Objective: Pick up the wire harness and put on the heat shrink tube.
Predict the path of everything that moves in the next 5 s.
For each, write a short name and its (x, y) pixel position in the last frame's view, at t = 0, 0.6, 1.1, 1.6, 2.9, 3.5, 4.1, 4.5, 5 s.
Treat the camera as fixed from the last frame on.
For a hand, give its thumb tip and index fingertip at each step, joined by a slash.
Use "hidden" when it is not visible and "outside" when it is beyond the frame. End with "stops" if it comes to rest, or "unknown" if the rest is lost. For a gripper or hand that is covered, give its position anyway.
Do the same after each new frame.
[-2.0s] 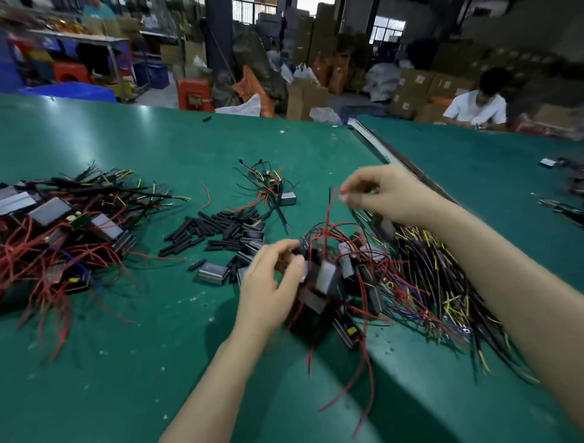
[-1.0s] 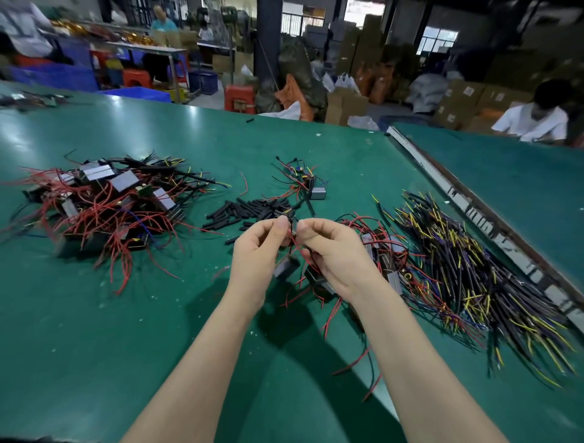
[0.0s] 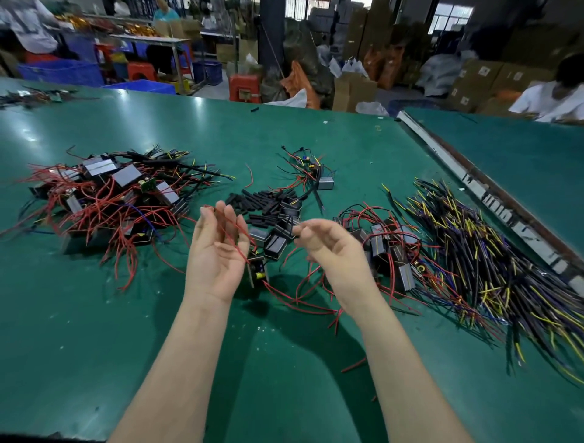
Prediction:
small metal module with red and black wires: (257, 271) (263, 281) (269, 284) (268, 286) (266, 297) (268, 306) (267, 307) (268, 305) (274, 313)
black heat shrink tube: hidden hidden hidden hidden hidden (297, 205) (296, 215) (292, 222) (296, 219)
left hand: (211, 205)/(215, 206) (248, 213)/(251, 210) (265, 221)/(267, 212) (268, 220)/(271, 215) (258, 226)/(266, 231) (280, 233)/(287, 239) (284, 235)/(289, 238) (293, 241)/(273, 227) (296, 245)/(285, 209)
right hand: (300, 234)/(299, 228) (298, 234)/(298, 229) (298, 234)/(287, 232) (301, 237)/(294, 237) (269, 208)/(261, 208) (311, 190)/(318, 186) (307, 195)/(314, 190) (300, 204)/(307, 198) (290, 223)/(300, 205)

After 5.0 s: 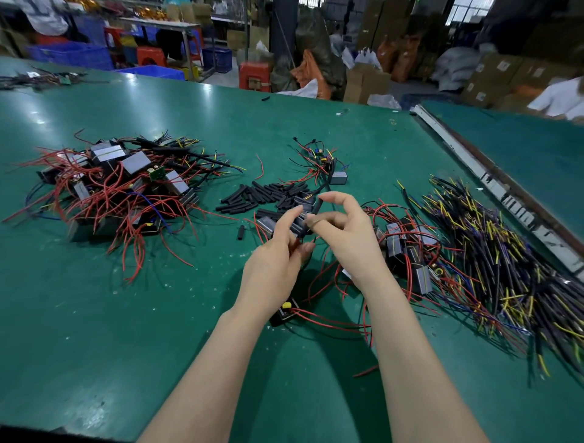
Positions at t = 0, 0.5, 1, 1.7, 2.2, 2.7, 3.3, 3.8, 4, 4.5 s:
small metal module with red and black wires: (285, 311) (287, 301) (290, 295) (291, 291) (293, 292) (284, 300) (286, 295) (289, 302) stops
black heat shrink tube: (311, 214) (324, 212) (322, 207) (308, 226) (300, 236) (288, 245) (284, 243) (298, 249) (297, 249) (298, 256)
black heat shrink tube: hidden hidden hidden hidden hidden hidden hidden (350, 192) (354, 207) (353, 207)
left hand: (310, 241)/(300, 203) (317, 252)/(302, 226) (299, 234)/(300, 244) (307, 239)/(309, 234) (310, 241)/(304, 237) (303, 235)/(294, 255) (295, 229)/(286, 250) (317, 238)/(303, 253) (321, 243)/(315, 248) (323, 252)/(320, 258)
right hand: (305, 218)/(316, 199) (316, 221)/(327, 200) (312, 209)/(328, 191) (318, 198)/(313, 207) (307, 207)/(307, 207) (320, 195)/(315, 190) (270, 204)/(273, 201) (346, 193)/(359, 173) (360, 200)/(368, 187) (357, 200)/(367, 183)

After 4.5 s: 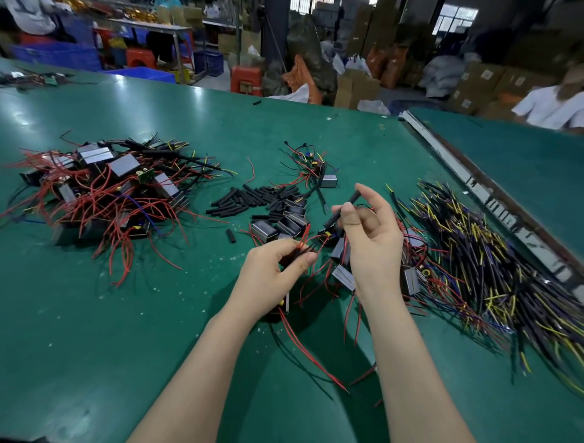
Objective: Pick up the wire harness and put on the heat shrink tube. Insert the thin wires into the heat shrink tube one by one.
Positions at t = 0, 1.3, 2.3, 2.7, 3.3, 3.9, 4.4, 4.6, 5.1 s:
small metal module with red and black wires: (279, 306) (271, 312) (280, 312) (288, 304) (286, 302) (290, 307) (294, 312) stops
black heat shrink tube: (287, 259) hidden (283, 263) (288, 261) (282, 260) (294, 263) (299, 266) hidden hidden
black heat shrink tube: (341, 210) (302, 242) hidden hidden hidden hidden hidden hidden hidden
left hand: (313, 254)/(310, 260) (310, 251)/(295, 267) (310, 244)/(314, 250) (311, 249)/(312, 263) (306, 250)/(310, 259) (310, 257)/(311, 264) (330, 258)/(324, 246) (318, 243)/(328, 239) (322, 248)/(324, 251)
right hand: (345, 204)/(355, 187) (311, 223)/(306, 226) (319, 220)/(315, 223) (337, 216)/(334, 220) (326, 219)/(319, 223) (303, 221)/(297, 220) (340, 204)/(332, 205) (415, 194)/(407, 192) (447, 248)/(449, 249)

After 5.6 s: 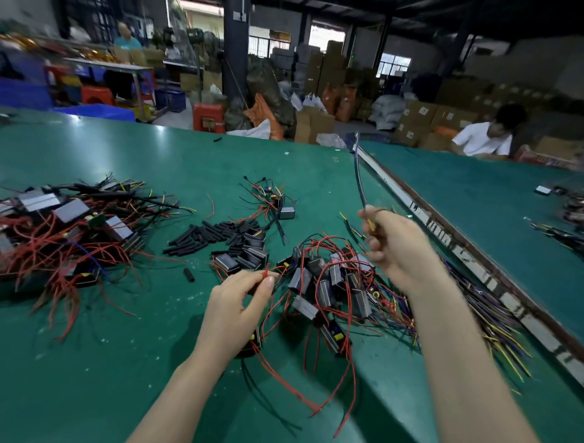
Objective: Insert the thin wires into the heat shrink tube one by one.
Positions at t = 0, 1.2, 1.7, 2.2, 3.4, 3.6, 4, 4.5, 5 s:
black heat shrink tube: hidden (245, 293) (232, 289) (228, 285) (237, 291) (237, 288) (229, 286) (233, 286) (234, 285)
black heat shrink tube: hidden hidden hidden (252, 296) (261, 285) (260, 287) (253, 290) (257, 290) (257, 288)
black sleeved cable with yellow and purple wires: (361, 190) (323, 262) (309, 271) (302, 262) (302, 261) (303, 259) (314, 256) (298, 266) (289, 274)
left hand: (271, 276)/(277, 276) (271, 271)/(274, 272) (259, 266)/(264, 276) (248, 259)/(255, 269) (253, 269)/(257, 276) (254, 268)/(259, 278) (246, 272)/(255, 273) (247, 269)/(251, 270) (242, 270)/(243, 275)
right hand: (358, 214)/(353, 218) (270, 256)/(278, 270) (263, 263)/(259, 284) (275, 239)/(258, 269) (285, 241)/(271, 271) (286, 239)/(275, 268) (296, 235)/(284, 263) (271, 250)/(274, 274) (267, 256)/(266, 274)

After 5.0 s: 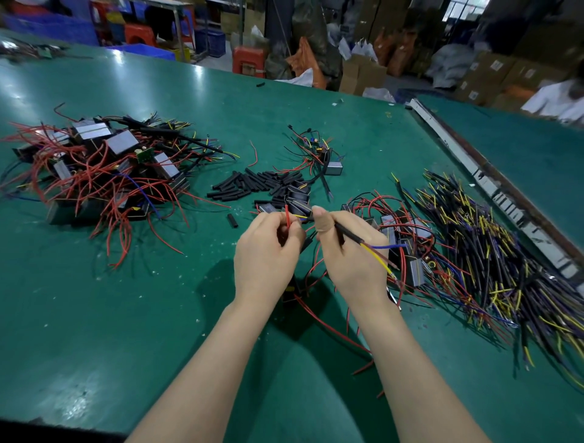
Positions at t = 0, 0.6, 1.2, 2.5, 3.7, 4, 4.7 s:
black sleeved cable with yellow and purple wires: (346, 231) (376, 219) (372, 217) (354, 219) (378, 206) (379, 219) (367, 223)
left hand: (292, 221)/(293, 227) (304, 223)/(309, 222) (308, 223)/(308, 229) (303, 219)/(308, 226) (310, 217)/(314, 223) (298, 213)/(313, 213) (308, 217)/(309, 208)
right hand: (323, 209)/(319, 228) (354, 194)/(347, 224) (355, 193)/(340, 224) (315, 216)/(306, 211) (339, 197)/(336, 198) (336, 199)/(338, 200) (325, 207)/(330, 207)

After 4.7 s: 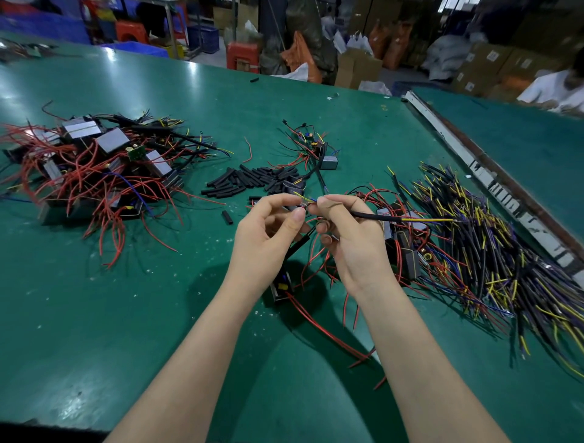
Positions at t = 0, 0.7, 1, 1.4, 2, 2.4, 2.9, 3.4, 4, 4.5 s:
small metal module with red and black wires: (281, 286) (277, 287) (276, 287) (269, 297) (259, 308) (271, 305) (271, 307) (257, 307) (262, 310) (273, 298)
black sleeved cable with yellow and purple wires: (361, 216) (340, 226) (335, 243) (273, 179) (282, 211) (301, 179) (316, 173) (270, 194) (286, 206) (304, 190)
left hand: (302, 211)/(302, 202) (287, 205)/(291, 204) (290, 208)/(297, 209) (292, 216)/(296, 220) (316, 243)/(319, 251) (311, 222)/(318, 225) (291, 218)/(296, 221) (303, 236)/(309, 243) (315, 238)/(316, 251) (288, 210)/(299, 213)
right hand: (319, 201)/(324, 201) (303, 213)/(298, 206) (300, 216)/(299, 199) (310, 212)/(310, 213) (318, 226)/(318, 231) (318, 212)/(316, 218) (300, 221)/(303, 222) (313, 220)/(311, 221) (320, 224)/(307, 224) (301, 213)/(295, 199)

